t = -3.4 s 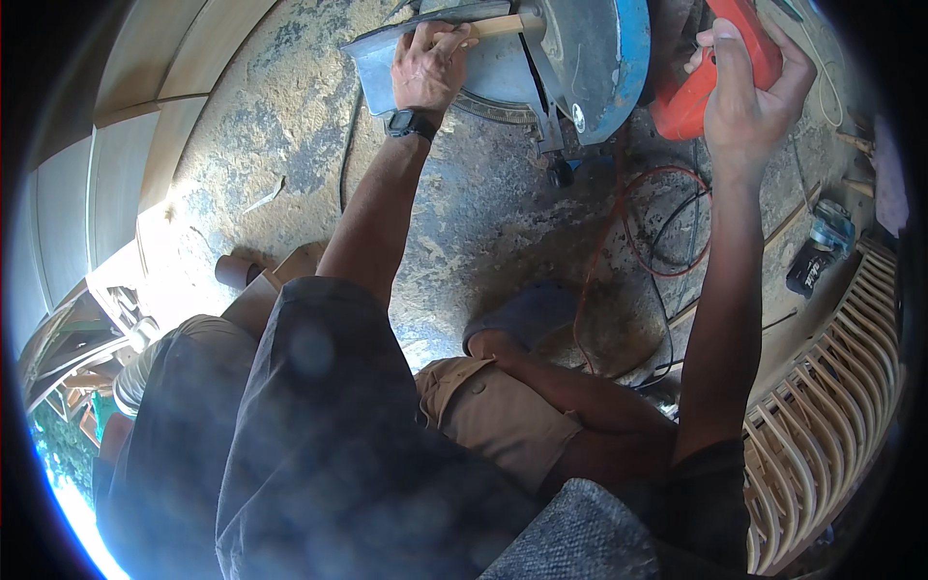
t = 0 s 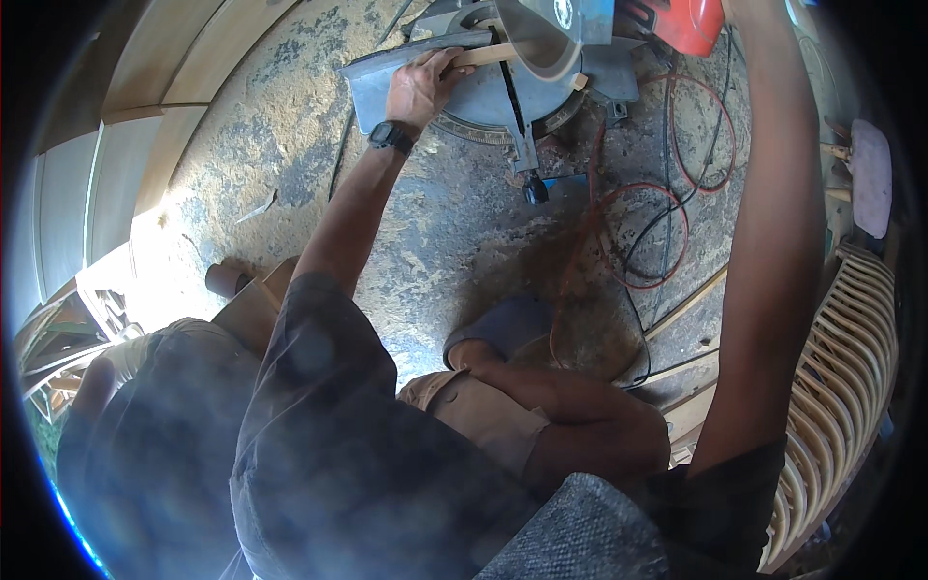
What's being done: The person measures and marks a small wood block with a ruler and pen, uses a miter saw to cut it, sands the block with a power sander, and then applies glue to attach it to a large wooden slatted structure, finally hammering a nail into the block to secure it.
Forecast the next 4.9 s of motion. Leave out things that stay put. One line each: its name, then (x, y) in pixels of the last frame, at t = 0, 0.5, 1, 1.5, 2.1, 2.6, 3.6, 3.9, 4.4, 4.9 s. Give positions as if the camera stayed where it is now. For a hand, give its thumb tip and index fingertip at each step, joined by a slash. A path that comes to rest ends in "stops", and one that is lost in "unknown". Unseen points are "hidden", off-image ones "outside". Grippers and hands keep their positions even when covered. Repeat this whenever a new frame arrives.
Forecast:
miter saw head with blue guard and red handle: hidden (622, 44) (618, 57) (617, 59) (617, 59) (618, 61) (619, 83) stops

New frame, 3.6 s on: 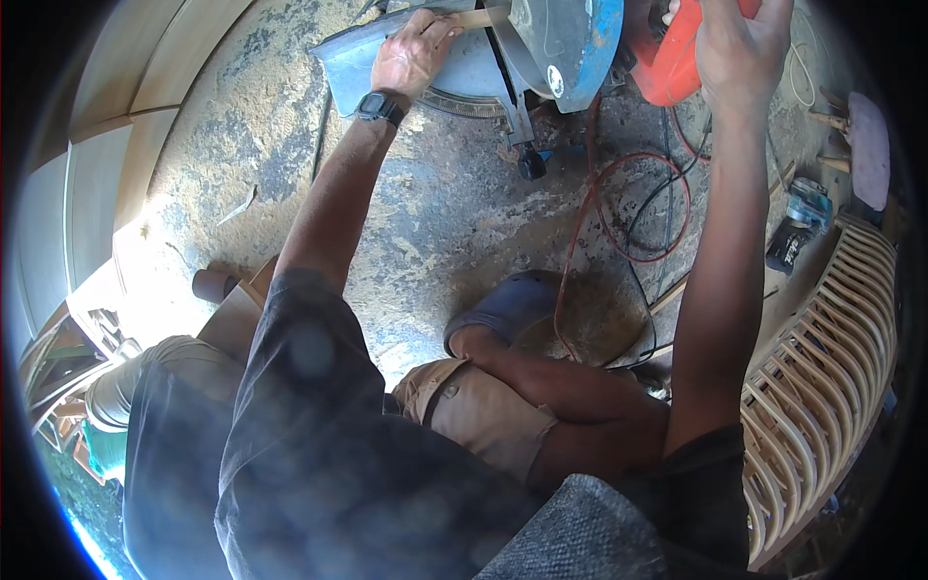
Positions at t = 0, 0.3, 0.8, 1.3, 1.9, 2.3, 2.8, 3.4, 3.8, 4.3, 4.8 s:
miter saw head with blue guard and red handle: (621, 43) (619, 46) (617, 48) (617, 46) (617, 44) (616, 46) (617, 49) (616, 50) (613, 52) (610, 54) (606, 59)
right hand: outside outside outside outside outside outside outside outside outside outside (692, 7)/outside

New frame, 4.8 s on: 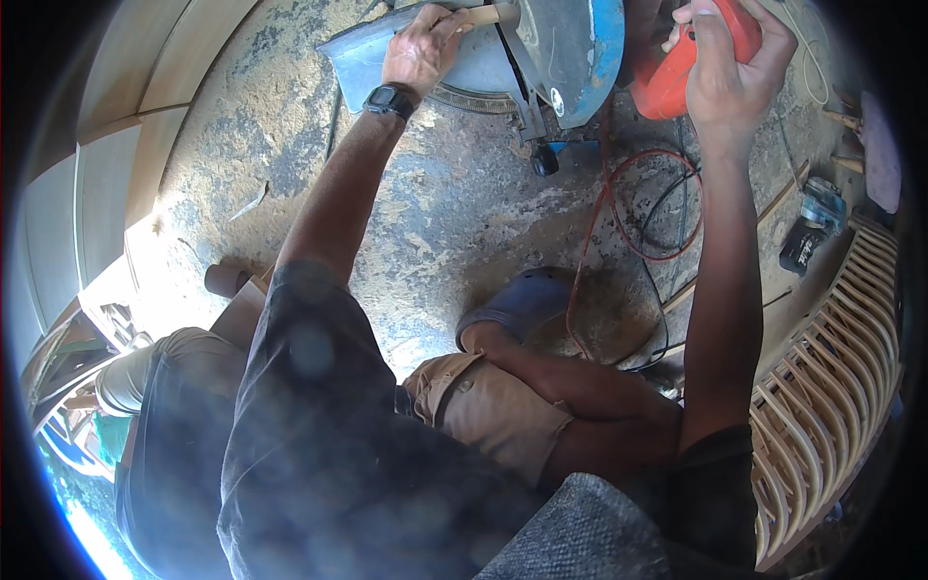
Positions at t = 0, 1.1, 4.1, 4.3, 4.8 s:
miter saw head with blue guard and red handle: (621, 55) (618, 56) outside stops
small wood block: (471, 16) (472, 17) (473, 50) (462, 53) (448, 51)
left hand: (464, 32)/(469, 17) (463, 29)/(467, 13) (450, 63)/(447, 41) (450, 64)/(449, 41) (436, 61)/(435, 39)
right hand: (706, 3)/outside (702, 18)/(731, 6) outside (546, 45)/(536, 10) (537, 33)/(549, 3)

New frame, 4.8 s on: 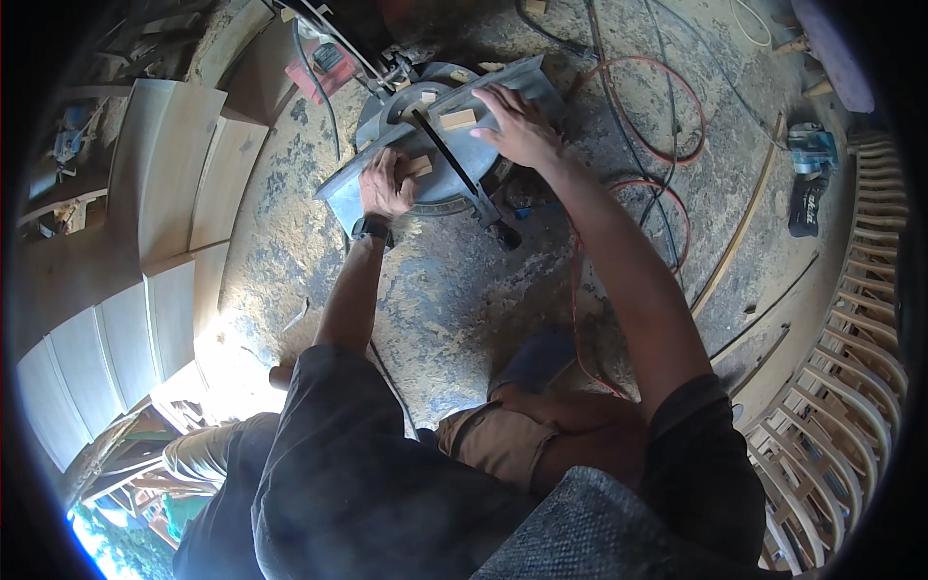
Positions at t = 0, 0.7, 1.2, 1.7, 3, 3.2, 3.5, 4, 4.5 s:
small wood block: (415, 168) (405, 158) (688, 347) (709, 511) (674, 551) (670, 552) (666, 544) (667, 538) (667, 532)
short wood offcut: (458, 119) (635, 292) (664, 423) (667, 516) hidden hidden hidden hidden hidden
left hand: (408, 179)/(402, 161) (397, 169)/(391, 152) (680, 354)/(692, 335) (708, 503)/(721, 506) (676, 554)/(687, 548) (670, 556)/(683, 551) (664, 548)/(674, 545) (664, 543)/(674, 543) (660, 535)/(672, 528)
right hand: (476, 128)/(476, 97) (644, 296)/(646, 288) (676, 424)/(679, 408) (692, 524)/(706, 511) (663, 554)/(668, 548) (659, 555)/(664, 549) (662, 547)/(665, 537) (650, 564)/(649, 561) (664, 528)/(660, 531)

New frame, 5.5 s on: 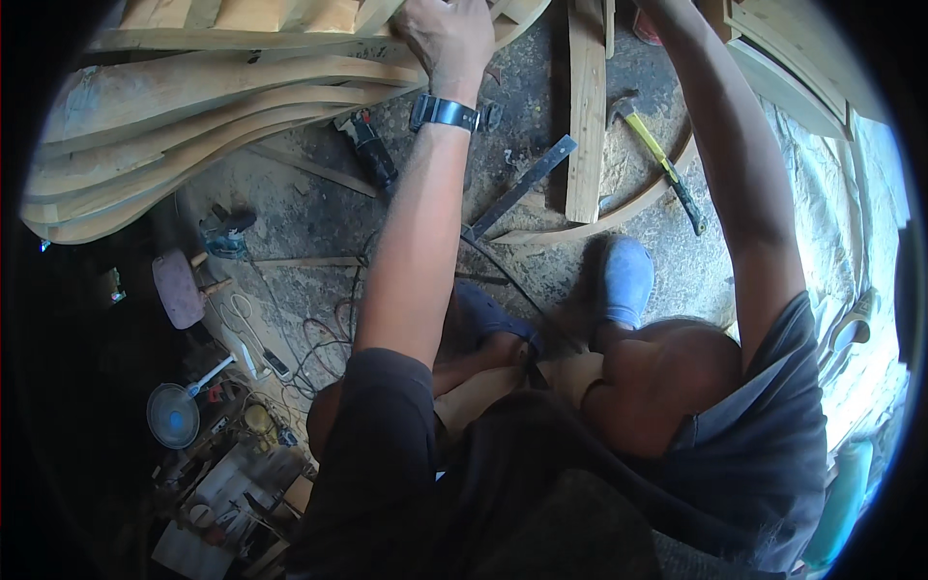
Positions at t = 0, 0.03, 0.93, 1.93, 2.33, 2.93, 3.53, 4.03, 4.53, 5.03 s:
small wood block: hidden hidden hidden outside outside (448, 20) (436, 111) (312, 240) (275, 272) (271, 274)
angle grinder with sanding disc: (370, 148) (370, 148) (370, 148) (370, 148) (370, 148) (370, 148) (370, 148) (370, 148) (364, 140) (395, 222)
left hand: outside outside outside outside outside outside (418, 106)/(425, 81) (311, 240)/(315, 229) (274, 270)/(268, 267) (276, 269)/(265, 271)
right hand: outside outside outside outside outside outside (440, 103)/(430, 95) (408, 183)/(423, 177) (371, 150)/(368, 135) (417, 216)/(419, 212)

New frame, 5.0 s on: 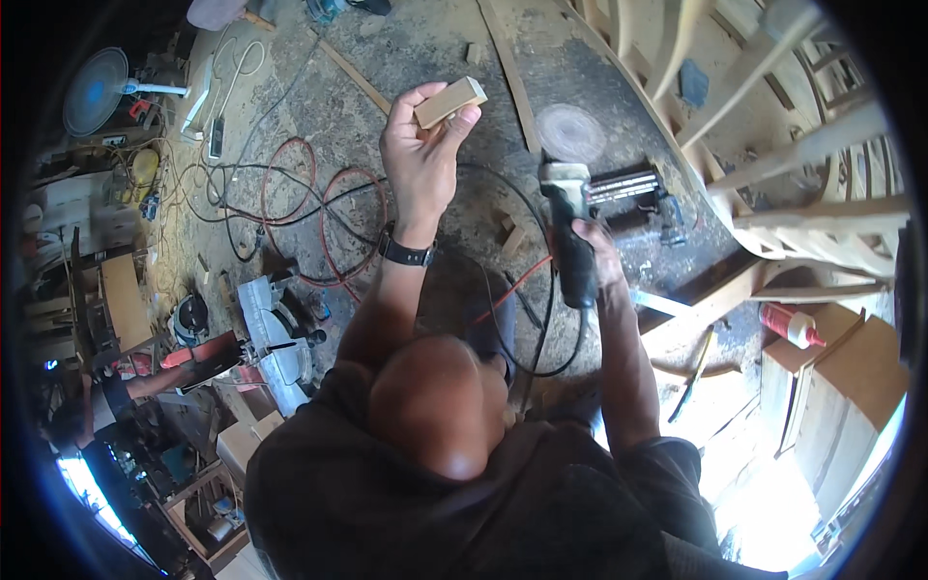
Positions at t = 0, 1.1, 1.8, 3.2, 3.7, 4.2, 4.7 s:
small wood block: (450, 101) (515, 138) (530, 158) (545, 166) (537, 165) stops
angle grinder with sanding disc: (570, 217) (599, 243) (600, 251) (611, 252) stops
left hand: (472, 110)/(443, 87) (519, 152)/(509, 120) (537, 170)/(528, 138) (553, 179)/(543, 151) (547, 177)/(537, 151) stops
right hand: (572, 227)/(559, 215) (647, 214)/(596, 202) (638, 219)/(614, 191) (648, 220)/(624, 195) stops

